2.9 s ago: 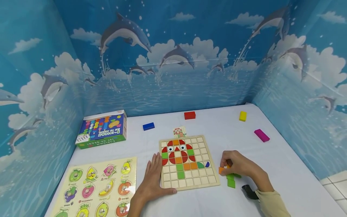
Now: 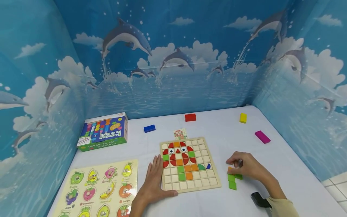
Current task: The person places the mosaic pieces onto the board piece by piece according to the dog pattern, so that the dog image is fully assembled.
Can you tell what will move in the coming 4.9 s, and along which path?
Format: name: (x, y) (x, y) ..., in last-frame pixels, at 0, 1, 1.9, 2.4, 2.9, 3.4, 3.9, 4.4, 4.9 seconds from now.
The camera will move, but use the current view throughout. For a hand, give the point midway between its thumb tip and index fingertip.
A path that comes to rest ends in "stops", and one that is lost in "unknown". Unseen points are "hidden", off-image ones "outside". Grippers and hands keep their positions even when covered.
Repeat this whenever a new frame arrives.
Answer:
orange square tile: (230, 171) (224, 171) (196, 175) stops
green square tile: (239, 176) (239, 176) (239, 176) (239, 176) (239, 176) (238, 174) (237, 170) (210, 173) (204, 174)
right hand: (231, 168) (229, 169) (201, 172) (200, 174) (225, 165) (242, 174) (240, 171) (214, 170) (207, 173)

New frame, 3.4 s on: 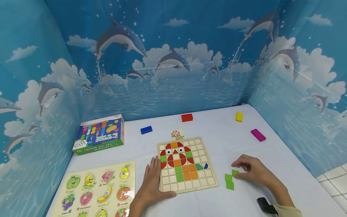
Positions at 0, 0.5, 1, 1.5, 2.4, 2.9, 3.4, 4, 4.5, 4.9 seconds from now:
green square tile: (235, 173) (234, 168) (207, 172) (202, 173) stops
green square tile: (229, 178) (229, 178) (229, 178) (229, 178) (229, 178) (229, 178) (228, 180) (205, 179) (183, 183) (181, 186)
right hand: (239, 172) (237, 169) (212, 170) (205, 172) (217, 166) (230, 175) (230, 179) (209, 178) (188, 183) (185, 184)

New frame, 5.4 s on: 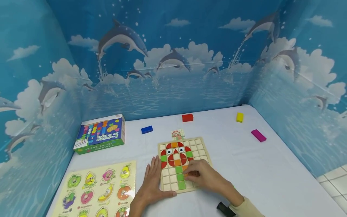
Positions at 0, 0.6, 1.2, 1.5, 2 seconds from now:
green square tile: (230, 188) (230, 189) (227, 182) (214, 179) (202, 181)
right hand: (190, 179) (232, 188) (229, 185) (216, 177) (204, 180)

